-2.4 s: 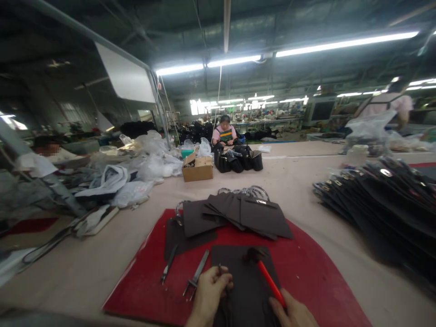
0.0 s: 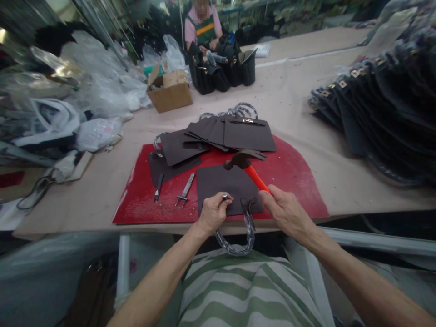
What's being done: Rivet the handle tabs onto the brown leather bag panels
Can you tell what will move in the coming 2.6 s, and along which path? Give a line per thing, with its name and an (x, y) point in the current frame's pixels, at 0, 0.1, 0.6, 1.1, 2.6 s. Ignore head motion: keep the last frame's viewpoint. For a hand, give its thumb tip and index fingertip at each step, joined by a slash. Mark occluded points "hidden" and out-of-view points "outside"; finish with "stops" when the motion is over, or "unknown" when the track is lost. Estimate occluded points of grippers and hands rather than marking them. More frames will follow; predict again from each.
claw hammer with orange handle: (258, 180) (263, 183) (261, 205) (262, 197) (270, 203)
large white plastic bin: (378, 277) (378, 277) (378, 277) (378, 277) outside
right hand: (260, 192)/(269, 205) (265, 198)/(275, 210) (272, 212)/(280, 224) (275, 211)/(278, 218) (346, 274)/(348, 284)

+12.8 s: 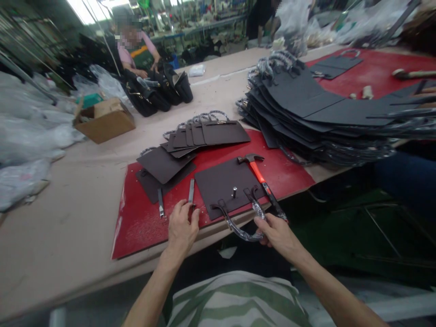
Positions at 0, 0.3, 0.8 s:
left hand: (196, 209)/(194, 204) (194, 208)/(193, 201) (238, 193)/(240, 188)
right hand: (258, 217)/(259, 227) (247, 223)/(245, 230) (257, 210)/(262, 220)

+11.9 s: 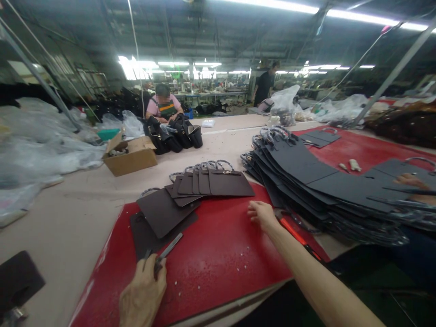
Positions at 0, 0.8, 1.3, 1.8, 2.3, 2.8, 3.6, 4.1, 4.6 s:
brown leather bag panel with metal clasp: (230, 183) (235, 203) (263, 281) (258, 241) (224, 247) (223, 255) stops
flat metal chisel punch: (147, 255) (138, 272) (138, 272) (138, 272) (138, 272) (138, 272) (138, 272) (142, 260) (150, 262)
left hand: (160, 260)/(157, 254) (177, 283)/(173, 286) (179, 277)/(178, 278) (214, 286)/(214, 278) (217, 325)/(220, 311) outside (126, 257)/(124, 260) (135, 260)/(132, 258) (160, 260)/(153, 256)
right hand: (250, 202)/(250, 205) (249, 211)/(252, 212) (288, 268)/(296, 276) (261, 216)/(255, 217) (244, 246)/(239, 242) (252, 304)/(241, 312) (241, 319)/outside (247, 318)/(241, 326) (253, 307)/(248, 320)

